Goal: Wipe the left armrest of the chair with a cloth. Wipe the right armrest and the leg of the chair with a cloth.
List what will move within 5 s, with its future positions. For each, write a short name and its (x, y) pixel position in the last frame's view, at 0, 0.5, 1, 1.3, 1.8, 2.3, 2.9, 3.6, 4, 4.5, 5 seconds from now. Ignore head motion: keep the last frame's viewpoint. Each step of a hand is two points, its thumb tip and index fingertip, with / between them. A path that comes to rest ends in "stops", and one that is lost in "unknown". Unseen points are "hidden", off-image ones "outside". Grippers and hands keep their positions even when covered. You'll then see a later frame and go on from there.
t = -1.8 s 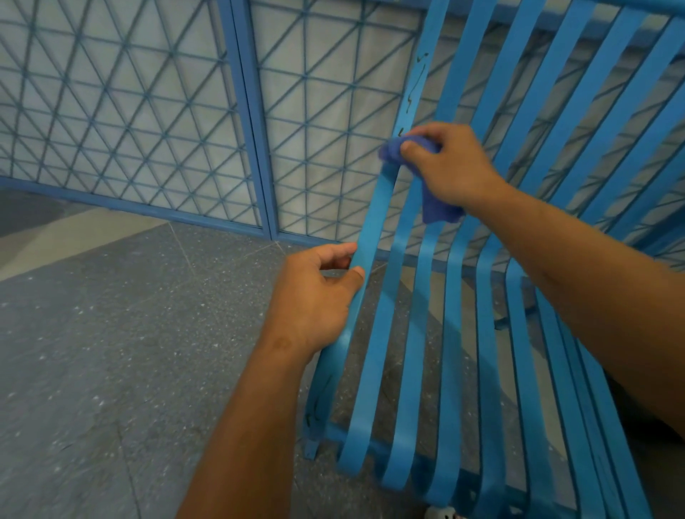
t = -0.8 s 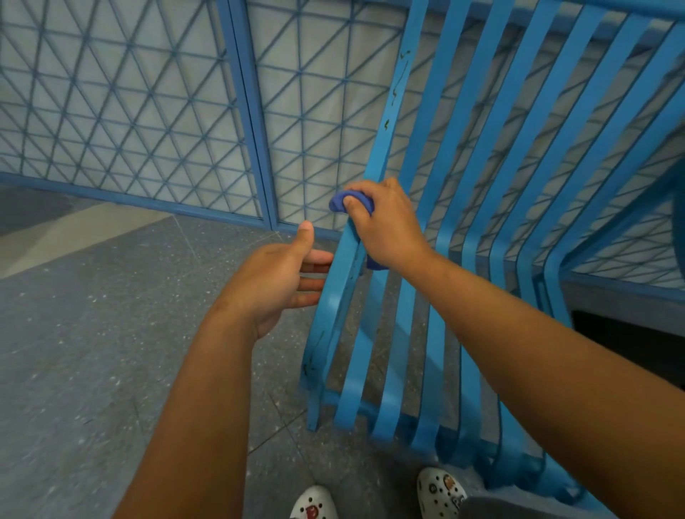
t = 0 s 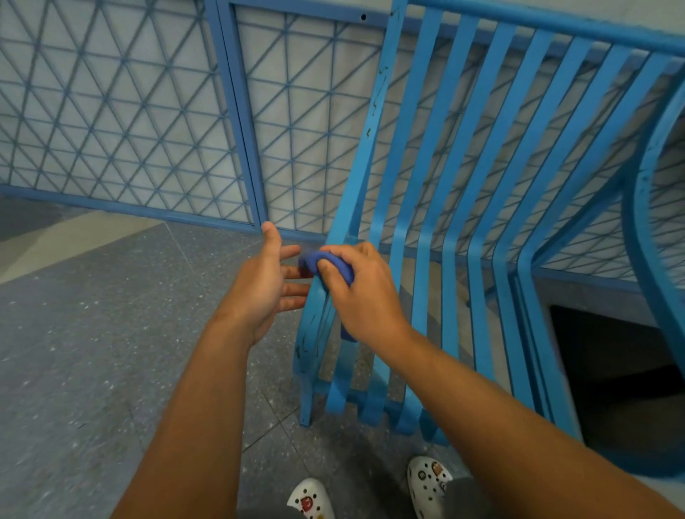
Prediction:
purple-blue cloth: (331, 266) (325, 284) (562, 372) outside outside outside outside (653, 372) (637, 402) (621, 447) (589, 447)
blue slatted metal chair: (444, 244) (444, 244) (444, 244) (444, 244) (444, 244) (444, 244) (447, 243) (435, 235) (443, 241) (444, 257) (444, 270)
left hand: (270, 222)/(303, 246) (273, 229)/(320, 258) (401, 314)/(408, 313) (504, 375)/(512, 378) outside outside outside (633, 324)/(638, 346) (604, 357)/(620, 377) (609, 397)/(594, 402) (599, 411)/(579, 392)
right hand: (323, 260)/(315, 252) (318, 279)/(312, 268) (542, 361)/(533, 346) outside outside outside outside (638, 370)/(635, 354) (622, 400)/(632, 407) (603, 422)/(595, 430) (567, 416)/(570, 425)

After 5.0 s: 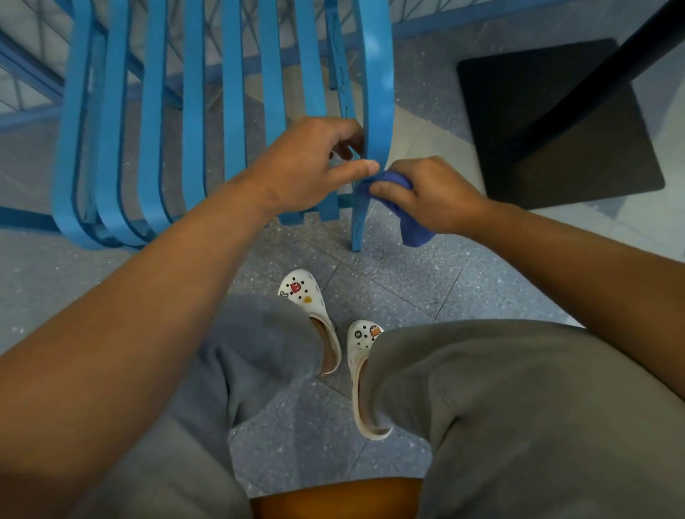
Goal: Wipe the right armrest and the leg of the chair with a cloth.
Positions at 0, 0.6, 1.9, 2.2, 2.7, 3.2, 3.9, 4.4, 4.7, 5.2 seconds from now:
purple-blue cloth: (401, 209) (390, 217) (378, 214) (374, 221) (398, 233) (368, 228) (372, 220) (364, 238) (371, 226) (366, 237)
blue slatted metal chair: (198, 48) (202, 56) (203, 70) (207, 72) (217, 116) stops
left hand: (378, 163)/(370, 150) (377, 154)/(369, 155) (370, 180)/(356, 168) (370, 182)/(354, 163) (358, 221)/(345, 203) (355, 210)/(339, 143) (357, 200)/(339, 136) (357, 198)/(333, 145) (360, 198)/(331, 147) (365, 195)/(329, 149)
right hand: (371, 184)/(386, 194) (362, 193)/(379, 201) (363, 201)/(370, 207) (359, 211)/(368, 219) (390, 224)/(391, 219) (356, 228)/(366, 222) (361, 218)/(368, 215) (357, 233)/(364, 233) (362, 218)/(371, 215) (357, 235)/(367, 235)

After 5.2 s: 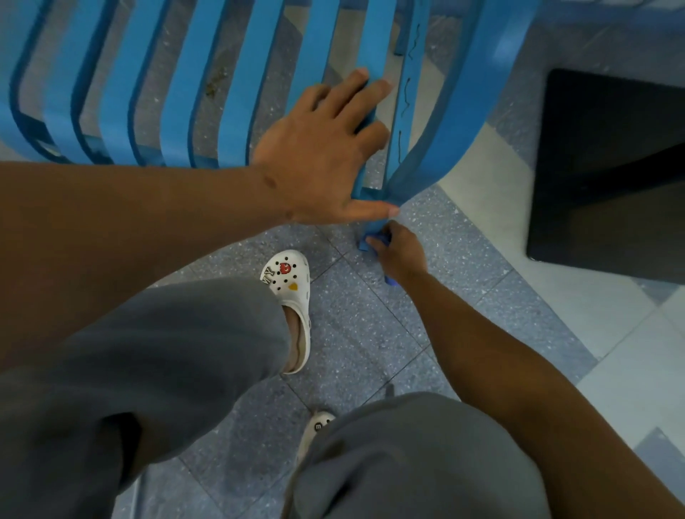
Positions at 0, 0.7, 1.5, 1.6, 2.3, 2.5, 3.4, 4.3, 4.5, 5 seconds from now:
purple-blue cloth: (379, 242) (380, 237) (373, 239) (372, 242) (365, 253) (363, 255) (366, 253) (429, 211) (454, 187) (528, 16)
left hand: (396, 203)/(370, 126) (405, 208)/(392, 141) (399, 192)/(387, 136) (400, 194)/(388, 137) (403, 192)/(386, 133) (402, 192)/(390, 132) (400, 191)/(390, 133) (425, 145)/(416, 101) (424, 8)/outside outside
right hand: (370, 236)/(380, 239) (373, 240)/(380, 236) (367, 239)/(379, 237) (364, 245)/(375, 242) (361, 246)/(370, 255) (362, 251)/(374, 255) (364, 248)/(374, 253) (415, 193)/(432, 185) (458, 149)/(484, 131) outside

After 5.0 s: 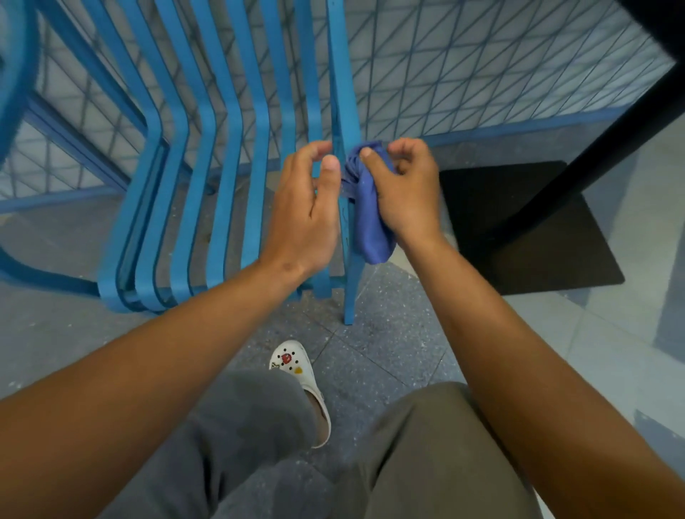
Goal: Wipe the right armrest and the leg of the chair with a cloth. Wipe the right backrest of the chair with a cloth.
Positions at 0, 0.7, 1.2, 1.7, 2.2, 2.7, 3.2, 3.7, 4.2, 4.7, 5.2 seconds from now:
purple-blue cloth: (368, 201) (362, 232) (283, 312) (279, 327) (346, 279) (323, 264) (308, 233) (308, 237) (305, 239) (317, 202) (333, 160)
blue slatted metal chair: (233, 128) (227, 120) (203, 137) (180, 171) (199, 172) (204, 181) (215, 183) stops
left hand: (328, 156)/(329, 144) (352, 161)/(352, 157) (268, 227)/(265, 212) (174, 331)/(188, 355) (280, 237)/(259, 220) (266, 286)/(254, 251) (259, 246)/(274, 258) (258, 243)/(276, 266) (249, 243)/(277, 264) (273, 247)/(287, 226) (273, 246)/(288, 221)
right hand: (369, 151)/(381, 155) (357, 232)/(370, 194) (274, 311)/(275, 272) (275, 317)/(245, 297) (342, 262)/(331, 241) (317, 243)/(315, 212) (291, 224)/(290, 201) (285, 225)/(282, 208) (286, 221)/(281, 207) (298, 183)/(295, 171) (313, 140)/(314, 130)

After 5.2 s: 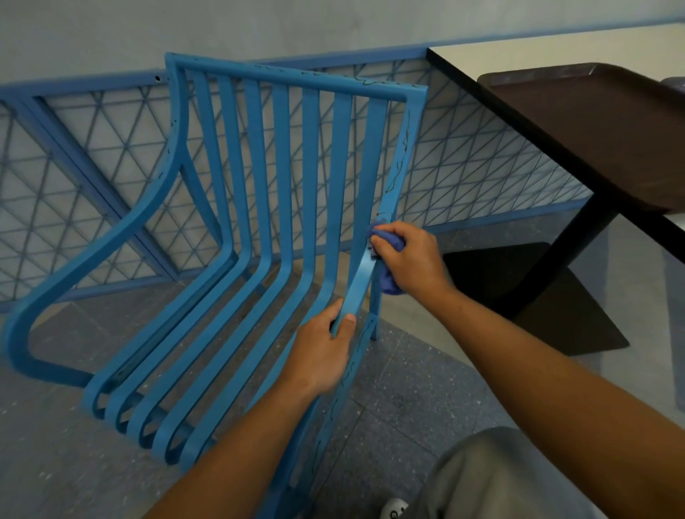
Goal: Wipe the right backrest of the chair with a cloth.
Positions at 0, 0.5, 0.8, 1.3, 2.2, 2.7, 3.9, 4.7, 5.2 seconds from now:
purple-blue cloth: (386, 251) (389, 241) (389, 263) (391, 271) (381, 249) (384, 239) (402, 220) (413, 194) (409, 213)
left hand: (351, 311)/(359, 293) (351, 312)/(355, 296) (351, 311)/(356, 296) (351, 310)/(361, 308) (352, 292)/(353, 293) (346, 292)/(353, 307) (370, 261)/(362, 244) (374, 256)/(367, 242) (379, 248)/(367, 221)
right hand: (373, 239)/(373, 233) (377, 228)/(375, 225) (372, 251)/(370, 244) (374, 264)/(372, 258) (360, 243)/(364, 230) (369, 231)/(369, 218) (387, 212)/(381, 198) (389, 188)/(385, 177) (386, 209)/(380, 197)

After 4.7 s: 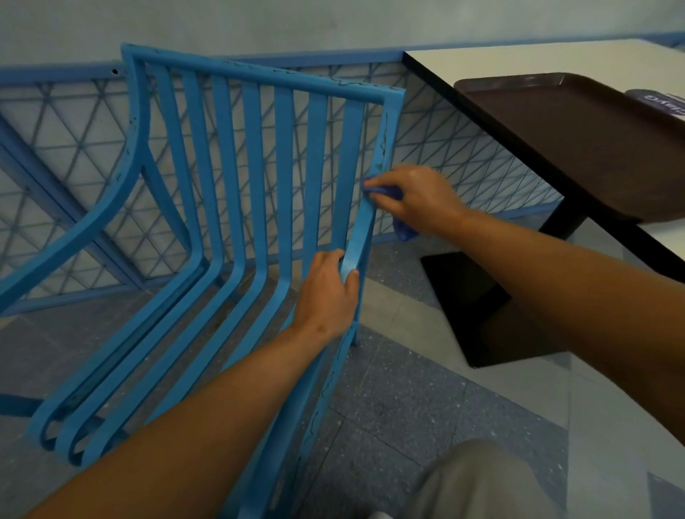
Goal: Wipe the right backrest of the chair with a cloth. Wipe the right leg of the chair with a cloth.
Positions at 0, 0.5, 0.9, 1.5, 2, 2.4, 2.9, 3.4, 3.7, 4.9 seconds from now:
purple-blue cloth: (392, 201) (388, 220) (383, 233) (384, 221) (390, 204) (410, 121) (402, 148) (386, 195) (386, 279) (372, 281)
blue slatted metal chair: (259, 276) (260, 274) (262, 275) (263, 274) (262, 272) (262, 269) (262, 270) (268, 274) (275, 278) (281, 280)
left hand: (353, 265)/(345, 250) (358, 257)/(345, 229) (358, 257)/(344, 230) (358, 257)/(346, 230) (356, 255)/(347, 229) (355, 256)/(348, 229) (356, 256)/(348, 230) (354, 257)/(348, 240) (348, 254)/(349, 239) (359, 255)/(357, 267)
right hand: (367, 194)/(363, 182) (365, 217)/(358, 203) (363, 228)/(356, 215) (365, 220)/(358, 205) (368, 199)/(364, 185) (392, 116)/(388, 100) (382, 137)/(376, 126) (373, 185)/(369, 169) (382, 255)/(377, 247) (354, 261)/(373, 267)

